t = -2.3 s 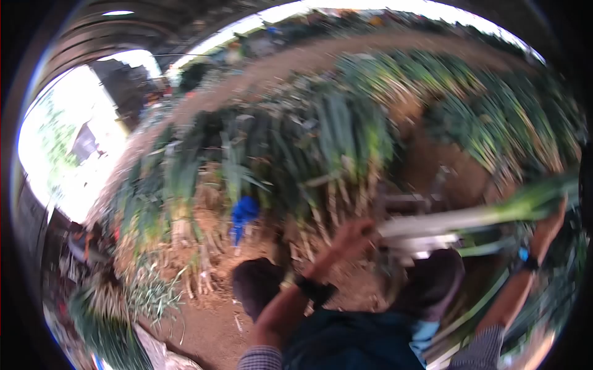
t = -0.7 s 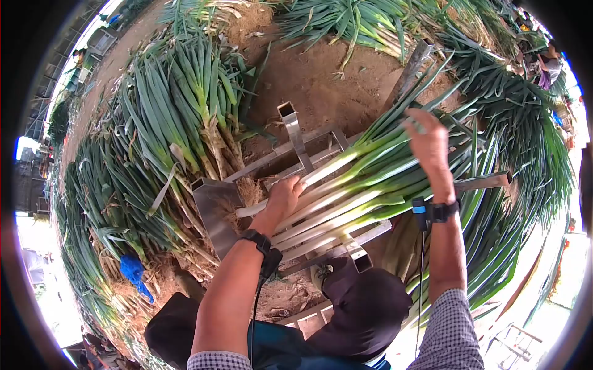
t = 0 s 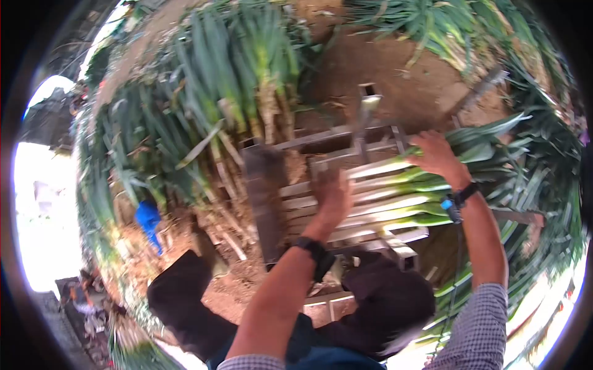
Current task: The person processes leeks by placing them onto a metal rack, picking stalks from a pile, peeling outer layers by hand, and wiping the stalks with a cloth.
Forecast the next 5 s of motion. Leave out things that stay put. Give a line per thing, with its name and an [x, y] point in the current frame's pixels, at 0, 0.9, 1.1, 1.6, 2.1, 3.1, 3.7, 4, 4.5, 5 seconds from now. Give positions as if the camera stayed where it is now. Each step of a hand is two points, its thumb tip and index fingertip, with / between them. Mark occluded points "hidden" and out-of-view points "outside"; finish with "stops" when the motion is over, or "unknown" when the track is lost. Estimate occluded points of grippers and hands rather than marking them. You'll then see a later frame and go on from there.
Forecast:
peeled leek with white stalk: [400, 163] [395, 173] stops
small bunch of unpeeled leeks: hidden [203, 202] [203, 202] [203, 202] [207, 208] [81, 217] [31, 173] [149, 185] [175, 203] [175, 203]
unpeeled leek with dry leaf: hidden hidden hidden hidden [144, 215] [144, 215] [144, 215] [144, 215] [194, 165] [135, 175]
left hand: [349, 184]/[339, 170] [349, 209]/[341, 188] [242, 256]/[244, 236] [224, 247]/[221, 248] [241, 248]/[240, 247] [62, 294]/[64, 277] [39, 261]/[40, 243] [162, 219]/[157, 212] [227, 206]/[221, 205] [143, 222]/[149, 224]
right hand: [406, 160]/[414, 143] [407, 148]/[416, 146] [412, 126]/[422, 125] [171, 285]/[164, 275] [189, 281]/[181, 271] [193, 255]/[198, 245] [185, 268]/[189, 254] [207, 265]/[204, 253] [196, 278]/[192, 265] [204, 275]/[203, 265]

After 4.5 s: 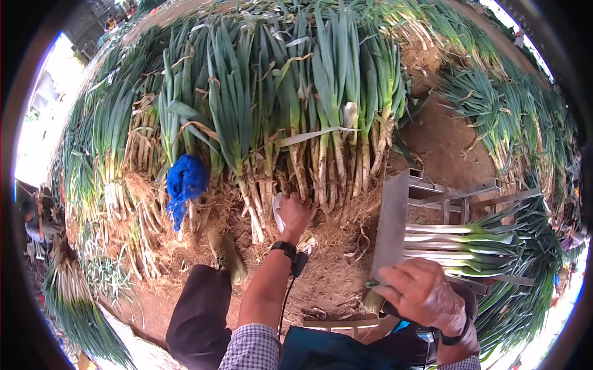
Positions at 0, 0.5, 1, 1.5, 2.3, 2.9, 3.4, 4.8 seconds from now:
unpeeled leek with dry leaf: [295, 139] [242, 108] [258, 137] stops
large leek with long green leaves: [324, 134] [324, 134] [324, 134] [324, 134] [324, 134] [317, 135] [311, 134] [311, 125]
left hand: [308, 201]/[297, 197] [223, 179]/[228, 186] [252, 213]/[248, 209] [345, 201]/[327, 185] [278, 214]/[272, 218] [333, 205]/[321, 207] [324, 211]/[328, 217] [304, 216]/[307, 214]
right hand: [382, 291]/[388, 274] [387, 287]/[393, 276] [386, 290]/[393, 277] [390, 296]/[395, 282] [392, 300]/[393, 287] [399, 303]/[393, 288] [391, 317]/[382, 294] [355, 300]/[363, 287]

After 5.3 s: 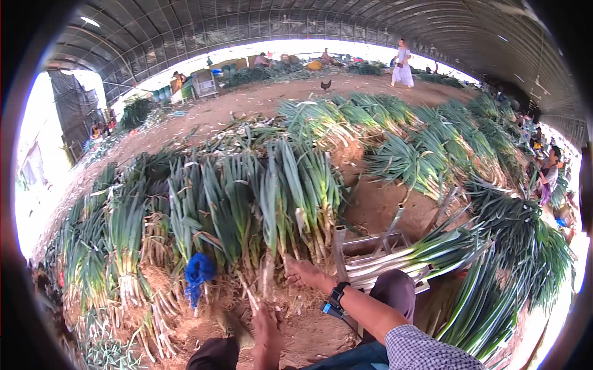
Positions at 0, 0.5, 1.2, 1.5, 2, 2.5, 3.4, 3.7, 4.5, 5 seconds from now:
large leek with long green leaves: [271, 245] [271, 248] [298, 243] [301, 250] [300, 241] [304, 245] [320, 230] [323, 240] [331, 228] [312, 251]
long green outer leek leaf: hidden hidden hidden hidden hidden hidden [289, 266] [285, 267] [268, 281] [261, 301]
left hand: [259, 305]/[274, 307] [271, 336]/[285, 338] [297, 274]/[292, 274] [291, 275]/[293, 279] [310, 287]/[307, 290] [305, 283]/[306, 284] [312, 287]/[317, 291] [317, 267]/[318, 270] [278, 292]/[278, 293] [307, 258]/[307, 261]
right hand: [288, 258]/[283, 267] [271, 232]/[266, 234] [297, 239]/[296, 237] [302, 247]/[297, 246] [303, 238]/[301, 236] [303, 245]/[306, 240] [314, 236]/[314, 230] [313, 236]/[313, 234] [326, 223]/[322, 219] [306, 249]/[304, 239]

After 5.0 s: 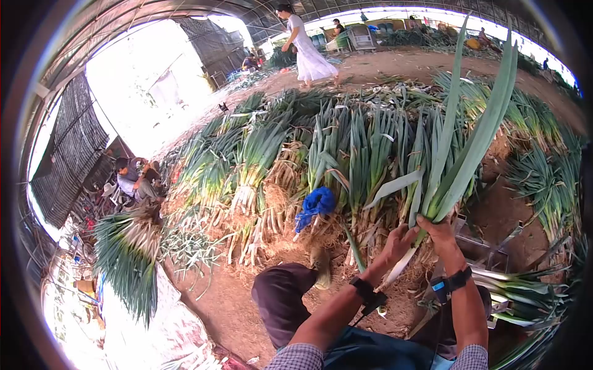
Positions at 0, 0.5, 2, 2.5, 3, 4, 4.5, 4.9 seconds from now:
large leek with long green leaves: [425, 227] [425, 227] [443, 226] [434, 233] [436, 229] [442, 229] [438, 231] [434, 230]
broad green outer leek leaf: [394, 187] [406, 196] [382, 234] stops
left hand: [417, 229]/[416, 233] [411, 225]/[418, 230] [411, 244]/[408, 239] [417, 255]/[422, 249] [427, 246]/[423, 239] [421, 248]/[420, 243] [416, 245]/[414, 246] [406, 253]/[406, 254]
right hand: [421, 218]/[423, 209] [423, 223]/[422, 211] [450, 205]/[444, 193] [431, 222]/[428, 212] [438, 215]/[430, 207] [445, 212]/[441, 201] [444, 215]/[433, 204] [441, 212]/[429, 201]

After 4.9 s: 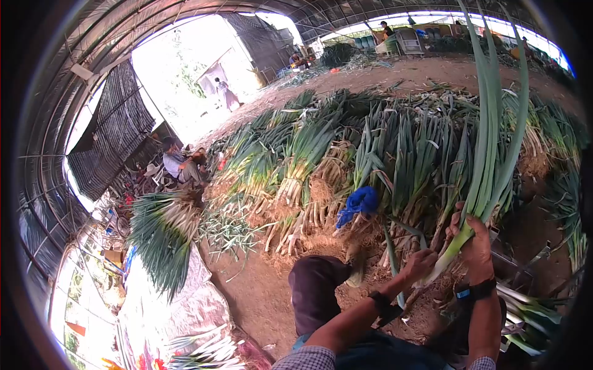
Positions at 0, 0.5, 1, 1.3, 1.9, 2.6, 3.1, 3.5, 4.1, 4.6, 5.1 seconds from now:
large leek with long green leaves: [464, 235] [470, 194] [448, 181] [463, 194] [471, 211] [494, 215] [496, 215] [480, 217] [500, 217] [488, 213] [469, 217]
left hand: [436, 256]/[437, 258] [443, 248]/[442, 248] [427, 236]/[431, 243] [439, 247]/[439, 244] [438, 255]/[434, 251] [427, 281]/[422, 279] [421, 255]/[422, 251] [454, 253]/[453, 237] [406, 293]/[407, 288] [444, 238]/[443, 245] [445, 229]/[448, 238]
right hand: [471, 215]/[461, 204] [466, 209]/[464, 211] [447, 246]/[447, 242] [478, 207]/[472, 213] [492, 244]/[491, 234] [495, 195]/[493, 203] [498, 197]/[497, 196] [480, 198]/[479, 197] [503, 196]/[500, 189] [490, 194]/[490, 201] [465, 207]/[465, 199]

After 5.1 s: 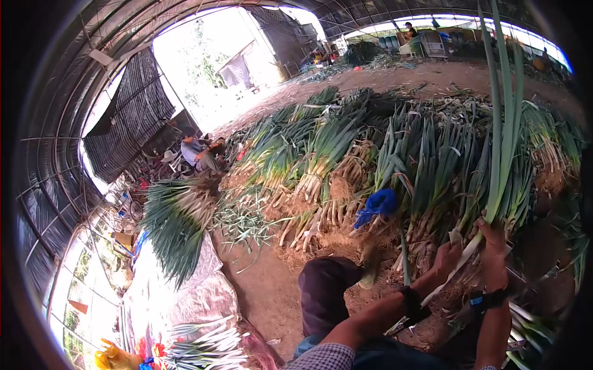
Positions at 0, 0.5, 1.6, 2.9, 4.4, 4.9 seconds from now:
large leek with long green leaves: [485, 231] [508, 236] [530, 236] [549, 239] [535, 242] [531, 236]
left hand: [460, 241]/[462, 250] [432, 248]/[435, 255] [438, 278]/[441, 267] [429, 286]/[430, 259] [462, 277]/[464, 273] [456, 270]/[456, 265]
right hand: [482, 221]/[483, 212] [509, 216]/[509, 224] [522, 233]/[527, 224] [556, 221]/[552, 227] [544, 222]/[541, 229] [540, 223]/[537, 225]

